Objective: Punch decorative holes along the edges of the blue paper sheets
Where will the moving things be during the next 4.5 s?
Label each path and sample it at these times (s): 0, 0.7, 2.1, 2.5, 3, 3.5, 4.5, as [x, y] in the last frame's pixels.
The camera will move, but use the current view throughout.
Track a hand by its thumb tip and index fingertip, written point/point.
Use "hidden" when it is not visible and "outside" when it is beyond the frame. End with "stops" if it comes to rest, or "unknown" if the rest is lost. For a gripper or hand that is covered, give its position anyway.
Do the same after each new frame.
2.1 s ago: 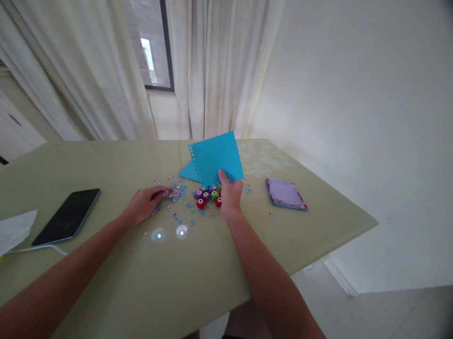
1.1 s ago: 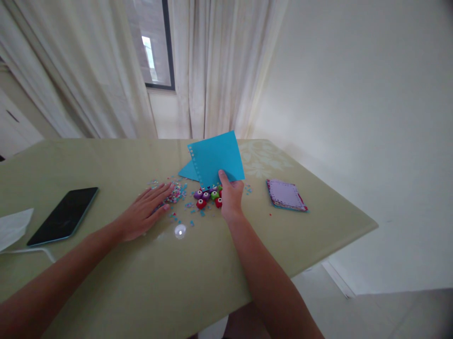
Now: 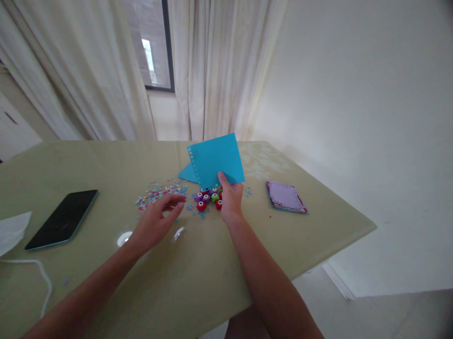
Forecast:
blue paper sheet with punched edges: [216, 160] [171, 174] [175, 183] [169, 181] [170, 180] [170, 180] [154, 175]
red mini craft punch: [201, 205] [201, 206] [189, 212] [189, 207] [189, 207] [190, 206] [196, 194]
left hand: [184, 203]/[185, 199] [163, 196]/[160, 200] [176, 204]/[170, 205] [177, 205]/[171, 205] [178, 206]/[175, 209] [178, 204]/[176, 206] [169, 199]/[167, 204]
right hand: [220, 173]/[220, 178] [202, 199]/[202, 196] [178, 222]/[188, 212] [181, 216]/[188, 211] [184, 212]/[188, 211] [185, 212]/[189, 209] [193, 190]/[194, 194]

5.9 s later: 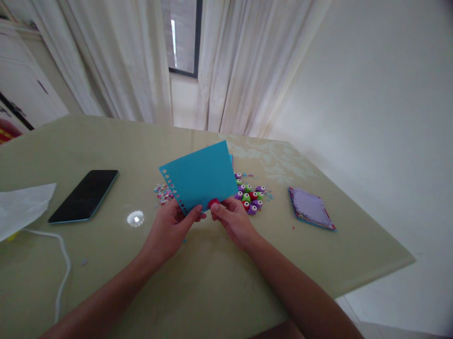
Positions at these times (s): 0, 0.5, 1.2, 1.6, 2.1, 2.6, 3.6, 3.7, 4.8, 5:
blue paper sheet with punched edges: [200, 176] [203, 177] [204, 181] [190, 170] [175, 162] [218, 197] [187, 171] [187, 171] [193, 175] [193, 175]
red mini craft punch: [214, 203] [213, 205] [215, 206] [215, 201] [189, 201] stops
left hand: [205, 205]/[200, 206] [206, 206]/[201, 208] [206, 207]/[204, 212] [198, 199]/[193, 201] [186, 191]/[182, 196] [208, 214]/[206, 221] [201, 200]/[198, 203] [200, 200]/[198, 206] stops
right hand: [211, 206]/[212, 208] [212, 204]/[213, 208] [209, 207]/[214, 210] [209, 206]/[213, 203] [220, 199]/[217, 192] unknown

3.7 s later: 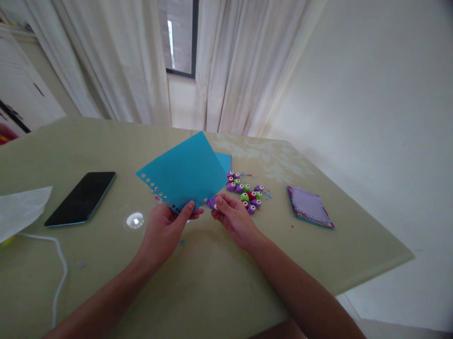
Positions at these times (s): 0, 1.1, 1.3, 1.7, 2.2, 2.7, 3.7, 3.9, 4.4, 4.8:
blue paper sheet with punched edges: [185, 171] [191, 175] [191, 176] [198, 179] [201, 181] [202, 180] [214, 194] [223, 205] [247, 232] [248, 244]
purple mini craft punch: [212, 203] [210, 205] [212, 204] [214, 204] [215, 205] [215, 206] [191, 210] [187, 211] [193, 215] [197, 216]
left hand: [198, 201]/[196, 206] [198, 203]/[198, 208] [198, 203]/[197, 208] [203, 207]/[201, 210] [205, 208]/[204, 212] [204, 207]/[203, 212] [207, 216]/[207, 219] [211, 223]/[213, 229] [206, 233]/[217, 233] [214, 238]/[217, 238]
right hand: [215, 198]/[213, 203] [212, 201]/[211, 206] [215, 198]/[215, 206] [215, 199]/[214, 204] [213, 201]/[216, 211] [213, 203]/[217, 212] [238, 196]/[239, 196] [237, 199]/[237, 198] [234, 203]/[235, 196] [232, 202]/[231, 198]

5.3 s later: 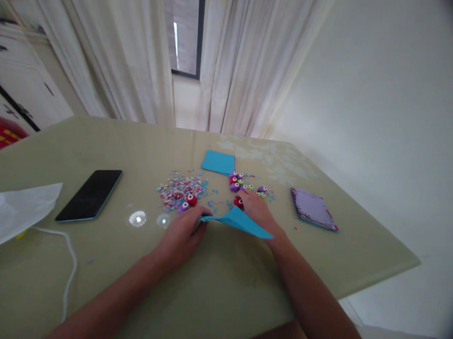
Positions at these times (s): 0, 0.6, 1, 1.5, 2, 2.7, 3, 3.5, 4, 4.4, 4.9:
blue paper sheet with punched edges: [238, 221] [188, 174] [195, 174] [200, 177] [203, 179] [204, 179] [204, 179] [204, 179] [197, 175] [186, 171] [194, 178]
red mini craft punch: [239, 202] [223, 201] [218, 205] [221, 203] [221, 203] [222, 202] [222, 202] [220, 203] [220, 203] [205, 213] [205, 213]
left hand: [205, 221]/[212, 221] [198, 198]/[195, 200] [203, 200]/[199, 202] [205, 202]/[203, 206] [209, 204]/[205, 207] [210, 204]/[207, 205] [208, 205]/[205, 206] [210, 204]/[207, 205] [204, 201]/[203, 205] [197, 198]/[197, 202] [194, 196]/[193, 205]
right hand: [235, 204]/[234, 202] [217, 206]/[219, 201] [215, 204]/[215, 206] [218, 200]/[219, 205] [220, 199]/[221, 211] [222, 197]/[222, 207] [221, 199]/[223, 207] [220, 199]/[221, 207] [216, 205]/[219, 204] [206, 215]/[206, 206] [244, 198]/[243, 195]

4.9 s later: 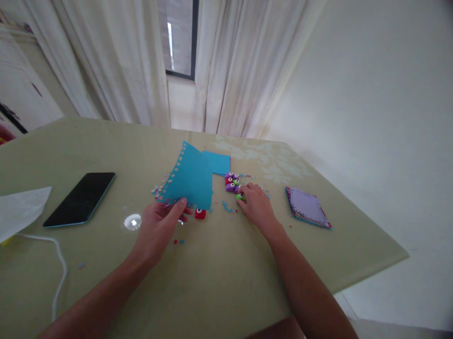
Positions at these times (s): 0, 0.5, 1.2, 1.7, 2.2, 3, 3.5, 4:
green mini craft punch: [240, 197] [220, 204] [211, 208] [211, 208] [210, 210] [211, 206] stops
left hand: [190, 198]/[188, 206] [187, 192]/[179, 195] [199, 201]/[195, 202] [199, 203]/[194, 204] [197, 202]/[193, 200] [199, 205]/[196, 207] [204, 206]/[201, 208] [204, 206]/[202, 209]
right hand: [240, 199]/[239, 195] [207, 212]/[210, 203] [204, 217]/[205, 205] [205, 214]/[206, 204] [202, 224]/[204, 207] [212, 207]/[210, 206] [213, 206]/[214, 207] [209, 208]/[212, 208]

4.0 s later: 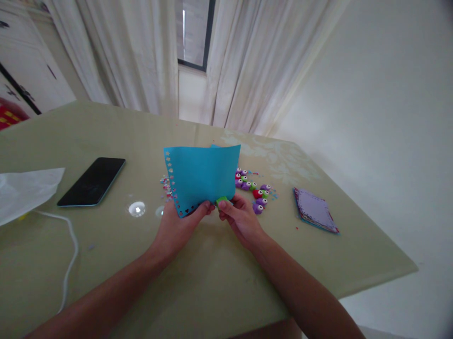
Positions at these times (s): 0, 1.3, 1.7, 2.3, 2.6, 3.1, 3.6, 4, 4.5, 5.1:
blue paper sheet with punched edges: [201, 176] [185, 168] [185, 169] [185, 171] [184, 174] [183, 174] [187, 175] [192, 176] [193, 177] [180, 171]
green mini craft punch: [222, 201] [214, 208] stops
purple mini craft punch: hidden [234, 191] [218, 204] [215, 207] [215, 205] [216, 205] [218, 202] [222, 202] [222, 203] [228, 195]
left hand: [212, 199]/[209, 203] [201, 193]/[202, 201] unknown
right hand: [218, 202]/[219, 202] [232, 196]/[229, 182] [216, 202]/[213, 201] [215, 209]/[212, 203] [215, 212]/[213, 201] [215, 212]/[213, 200] [220, 203]/[217, 199] [221, 203]/[219, 201] [219, 204]/[219, 202] [220, 198]/[223, 195]

